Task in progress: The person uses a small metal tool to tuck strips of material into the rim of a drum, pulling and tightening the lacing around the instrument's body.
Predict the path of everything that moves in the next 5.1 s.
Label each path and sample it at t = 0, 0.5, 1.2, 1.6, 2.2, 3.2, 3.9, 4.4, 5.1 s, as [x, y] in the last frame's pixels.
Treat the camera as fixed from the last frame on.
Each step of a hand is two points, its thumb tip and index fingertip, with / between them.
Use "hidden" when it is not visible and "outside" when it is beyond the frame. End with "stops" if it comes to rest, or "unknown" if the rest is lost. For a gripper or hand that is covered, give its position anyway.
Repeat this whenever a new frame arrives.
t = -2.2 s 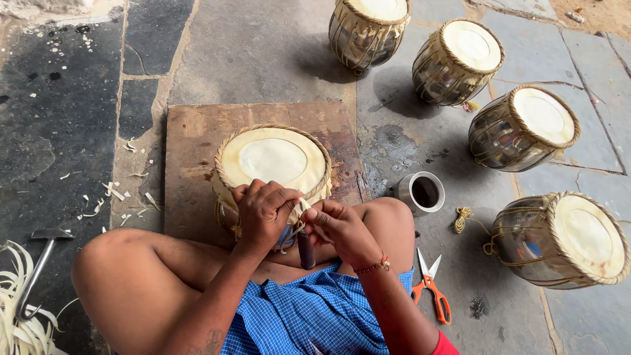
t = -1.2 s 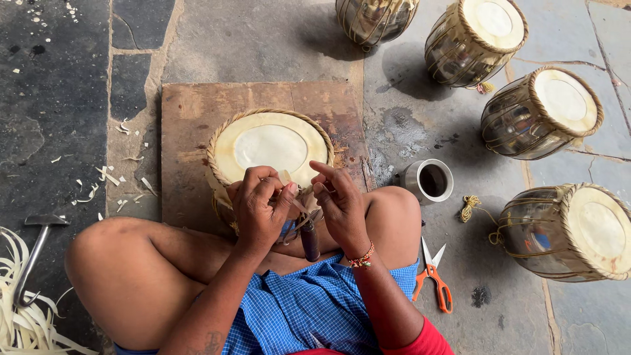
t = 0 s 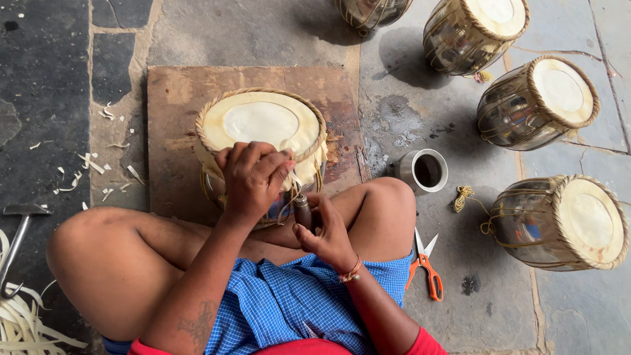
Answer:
small drum with cream hide head and braided rim: [262, 146] [277, 158] [271, 167] [261, 163] [266, 157] [265, 153] [271, 155] stops
metal awl with dark wooden handle: [302, 209] [323, 201] [297, 268] [297, 259] stops
left hand: [294, 166]/[290, 157] [305, 145]/[302, 140] [301, 179]/[299, 174] [296, 192]/[295, 185] [297, 194]/[296, 178] [294, 199]/[296, 186] [295, 199]/[291, 185] [298, 200]/[298, 192] [221, 145]/[221, 125]
right hand: [297, 233]/[306, 200] [315, 219]/[318, 180] [299, 270]/[283, 261] [330, 207]/[327, 199] [307, 197]/[311, 196] [307, 204]/[314, 202] [303, 212]/[312, 209] [298, 215]/[303, 212] [322, 178]/[328, 158]

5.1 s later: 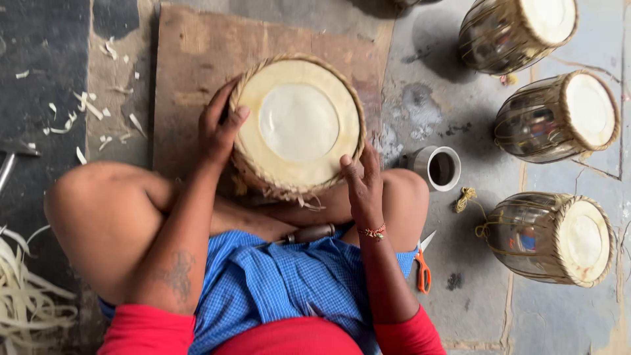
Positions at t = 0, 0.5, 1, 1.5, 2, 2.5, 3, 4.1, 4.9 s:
small drum with cream hide head and braided rim: [296, 128] [291, 138] [293, 143] [290, 139] [290, 139] [290, 139] [285, 135] [284, 126] [298, 143]
metal awl with dark wooden handle: [308, 235] [308, 235] [303, 252] [449, 217] [465, 175] [521, 175] [338, 135] [294, 144] [322, 170]
left hand: [242, 114]/[241, 88] [234, 111]/[235, 87] [230, 117]/[232, 96] [209, 109]/[205, 99] [258, 138]/[254, 128] [273, 163]/[270, 159] [281, 165]/[277, 164] [267, 149]/[269, 135] [282, 231]/[289, 231]
right hand: [346, 165]/[354, 143] [338, 225]/[328, 229] [320, 252]/[314, 239] [459, 225]/[465, 211] [459, 178]/[480, 167] [542, 161]/[584, 137] [382, 114]/[376, 98] [323, 127]/[330, 150] [285, 265]/[286, 256]

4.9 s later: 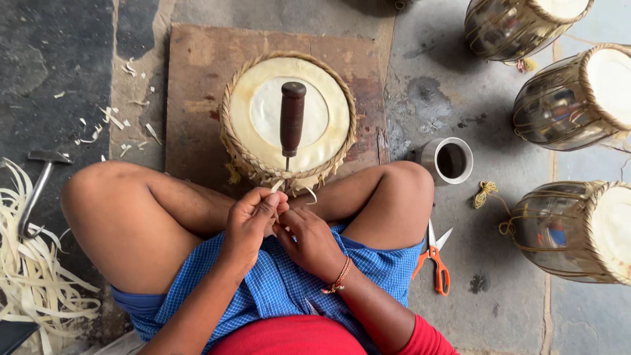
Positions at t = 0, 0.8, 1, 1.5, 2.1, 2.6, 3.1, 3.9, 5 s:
metal awl with dark wooden handle: [291, 123] [291, 123] [291, 123] [291, 123] [291, 123] [293, 108] [293, 99] stops
thin cream hide lacing strip: [277, 186] [280, 215] [278, 200] [284, 197] [282, 195] [282, 190] [284, 187] stops
left hand: [276, 193]/[284, 195] [271, 180]/[279, 188] [268, 186]/[282, 185] [302, 217]/[304, 197] [298, 208]/[301, 198] [279, 183]/[280, 180] [280, 181]/[280, 177] [284, 178]/[281, 178] [284, 177]/[282, 177]
right hand: [279, 227]/[280, 219] [283, 225]/[282, 228] [297, 214]/[293, 218] [301, 209]/[299, 201] [303, 205]/[305, 189] [294, 119]/[313, 83] [275, 81]/[285, 57] [313, 157]/[328, 130] [298, 182]/[296, 165]

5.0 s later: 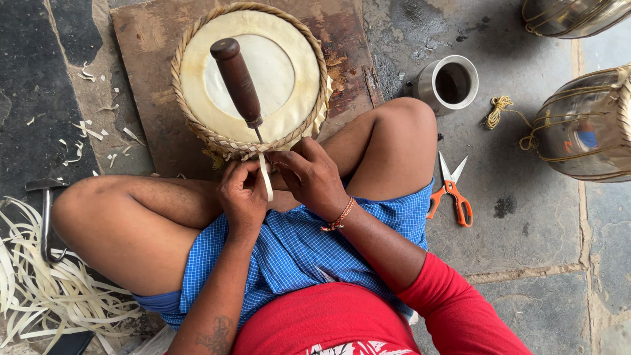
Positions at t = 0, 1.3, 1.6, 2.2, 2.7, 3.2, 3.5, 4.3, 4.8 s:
metal awl with dark wooden handle: [240, 87] [240, 87] [240, 87] [216, 80] [232, 159] [228, 182] stops
thin cream hide lacing strip: [266, 177] [264, 183] [254, 180] [211, 148] [211, 148] [211, 148] [297, 99] [288, 105] [288, 105]
thin cream hide lacing strip: hidden hidden hidden hidden hidden [279, 158] [279, 158] [279, 158] [295, 162]
left hand: [267, 165]/[265, 165] [262, 154]/[271, 135] [267, 157]/[276, 137] [264, 155]/[274, 140] [265, 155]/[273, 140] [272, 161]/[249, 144] [269, 162]/[262, 144] [269, 159]/[262, 149] [269, 161]/[263, 153]
right hand: [280, 169]/[272, 153] [294, 160]/[294, 152] [291, 141]/[294, 127] [213, 48]/[201, 19] [284, 176]/[274, 150] [286, 165]/[281, 143] [294, 108]/[299, 105] [301, 122]/[311, 125] [291, 174]/[297, 170]

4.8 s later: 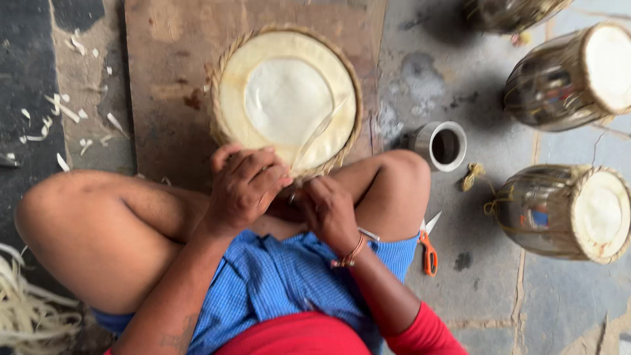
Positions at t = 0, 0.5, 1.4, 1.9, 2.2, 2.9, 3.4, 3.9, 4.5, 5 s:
small drum with cream hide head and braided rim: [286, 104] [291, 102] [295, 96] [283, 98] [272, 90] [283, 87] [287, 96] [292, 100] [281, 95] [288, 100]
metal awl with dark wooden handle: [340, 222] [332, 218] [501, 133] [445, 94] [312, 45] outside [252, 53] [283, 100] [327, 99] [308, 89]
thin cream hide lacing strip: [321, 187] [323, 189] [305, 189] stops
left hand: [290, 179]/[286, 170] [293, 177]/[285, 164] [289, 168]/[284, 159] [291, 153]/[283, 144] [284, 142]/[280, 131] [270, 142]/[268, 132] [273, 133]/[271, 119] [266, 129]/[267, 113] [252, 119]/[258, 104] [260, 115]/[270, 100]
right hand: [304, 194]/[312, 191] [321, 225]/[312, 207] [486, 134]/[514, 122] [515, 81]/[501, 59] [389, 60]/[369, 56] [231, 40]/[228, 67] [236, 27]/[240, 60] [263, 36]/[270, 68] [316, 55]/[296, 34] [316, 55]/[308, 34]

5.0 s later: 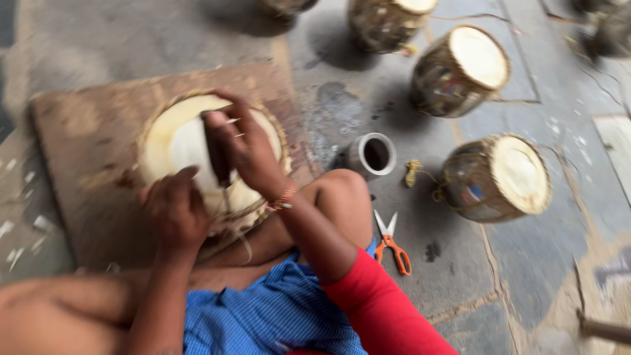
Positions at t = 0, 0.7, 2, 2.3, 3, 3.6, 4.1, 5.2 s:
thin cream hide lacing strip: [244, 244] [230, 239] [223, 232] [222, 235] stops
left hand: [190, 183]/[195, 168] [200, 185]/[198, 172] [230, 232]/[220, 232] [230, 232]/[222, 231] [233, 230]/[219, 226] [234, 240]/[220, 231] [238, 242]/[240, 241] [228, 237]/[226, 232]
right hand: [222, 122]/[212, 107] [228, 256]/[226, 249] [245, 184]/[248, 161] [202, 153]/[219, 101] [209, 167]/[236, 106] [245, 248]/[239, 236] [248, 245]/[248, 234] [250, 237]/[249, 228]

